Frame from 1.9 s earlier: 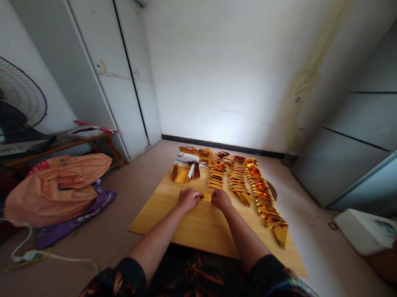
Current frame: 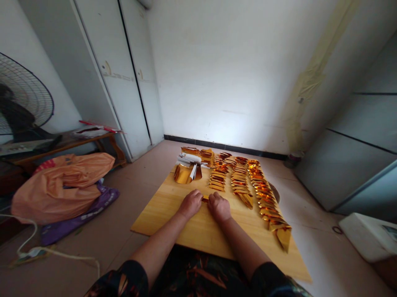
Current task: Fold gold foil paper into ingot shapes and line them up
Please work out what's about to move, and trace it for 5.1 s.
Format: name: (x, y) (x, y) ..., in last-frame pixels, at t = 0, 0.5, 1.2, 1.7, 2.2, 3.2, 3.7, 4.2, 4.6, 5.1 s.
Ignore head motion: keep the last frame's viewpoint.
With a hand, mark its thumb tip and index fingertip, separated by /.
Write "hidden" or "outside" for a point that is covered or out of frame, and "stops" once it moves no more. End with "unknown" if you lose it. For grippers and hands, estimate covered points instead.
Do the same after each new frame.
left hand: (199, 198)/(202, 201) (196, 198)/(201, 198) (200, 197)/(203, 190) (199, 199)/(204, 193) (198, 200)/(203, 190) (198, 199)/(202, 200) (206, 197)/(206, 194) (206, 200)/(202, 206) (201, 200)/(205, 202) (203, 206)/(203, 207)
right hand: (210, 200)/(210, 201) (211, 200)/(210, 201) (213, 199)/(211, 200) (211, 198)/(211, 199) (210, 201)/(210, 199) (209, 201)/(210, 202) (211, 199)/(211, 203) (214, 202)/(212, 205) (215, 204)/(214, 207) (214, 206)/(213, 209)

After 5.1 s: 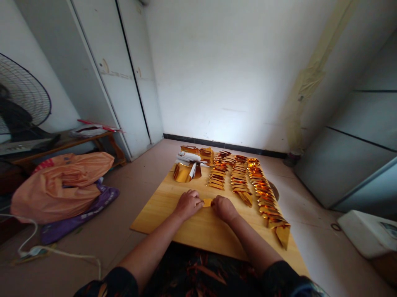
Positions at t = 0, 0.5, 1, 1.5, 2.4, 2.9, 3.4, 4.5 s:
folded gold foil paper: (207, 202) (207, 202) (207, 202) (204, 197) (205, 191) (207, 192) (205, 192) (208, 194)
left hand: (202, 205)/(203, 206) (200, 206)/(202, 202) (201, 206)/(202, 202) (201, 199)/(197, 195) (205, 198)/(205, 204) stops
right hand: (214, 204)/(213, 208) (210, 205)/(212, 202) (213, 204)/(213, 207) (211, 202)/(211, 204) (212, 195)/(211, 200) stops

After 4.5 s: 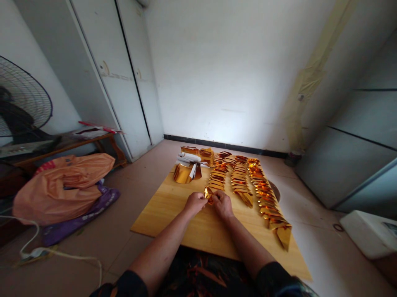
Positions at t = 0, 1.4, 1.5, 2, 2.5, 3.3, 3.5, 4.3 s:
folded gold foil paper: (208, 195) (208, 197) (207, 196) (208, 194) (209, 194) (210, 194) (212, 194) (231, 175)
right hand: (214, 195)/(211, 199) (212, 195)/(211, 200) (212, 195)/(211, 198) (211, 195)/(212, 193) (211, 196)/(212, 195) (217, 196)/(215, 198) (217, 197)/(216, 200) (236, 175)/(236, 180)

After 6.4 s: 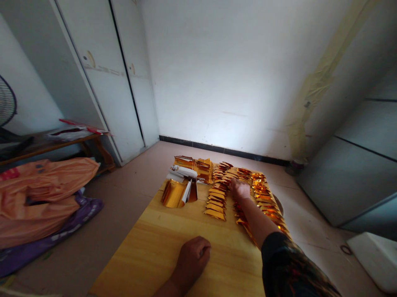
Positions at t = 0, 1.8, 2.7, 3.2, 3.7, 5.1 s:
white-backed gold foil sheet: hidden (179, 197) (210, 247) (206, 243) (204, 249) (209, 234)
left hand: (207, 248)/(211, 252) (181, 204)/(180, 209) (206, 252)/(205, 240) (195, 242)/(198, 223) (195, 247)/(202, 237) (199, 239)/(204, 235)
right hand: (231, 183)/(233, 184) (209, 246)/(204, 241) (219, 241)/(219, 225) (219, 258)/(213, 250) (224, 270)/(212, 263) (218, 233)/(216, 222)

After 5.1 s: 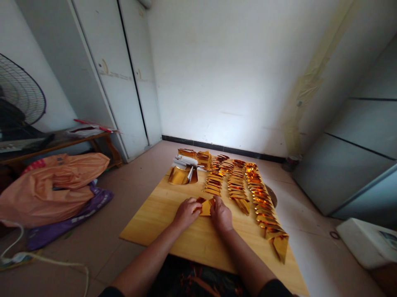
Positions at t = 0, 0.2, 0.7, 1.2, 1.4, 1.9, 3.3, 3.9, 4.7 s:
left hand: (199, 210)/(203, 208) (198, 212)/(202, 209) (197, 214)/(201, 209) (197, 214)/(201, 209) (197, 214)/(201, 208) (192, 213)/(201, 207) (198, 199)/(196, 204) (199, 197)/(195, 201) (200, 196)/(196, 200)
right hand: (214, 206)/(213, 199) (214, 207)/(212, 201) (212, 205)/(212, 209) (205, 211)/(212, 207) (204, 214)/(211, 207) (215, 216)/(214, 209) (213, 201)/(212, 200) stops

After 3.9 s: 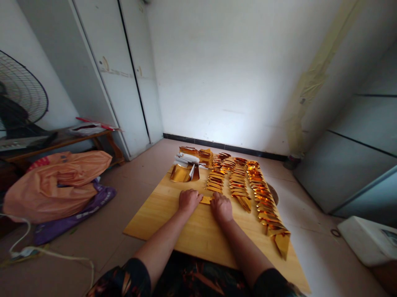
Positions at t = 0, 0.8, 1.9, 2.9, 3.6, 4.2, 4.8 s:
left hand: (201, 194)/(197, 199) (202, 194)/(198, 197) (202, 195)/(199, 195) (203, 201)/(198, 198) (199, 202)/(195, 199) (195, 201)/(198, 197) (201, 202)/(203, 201)

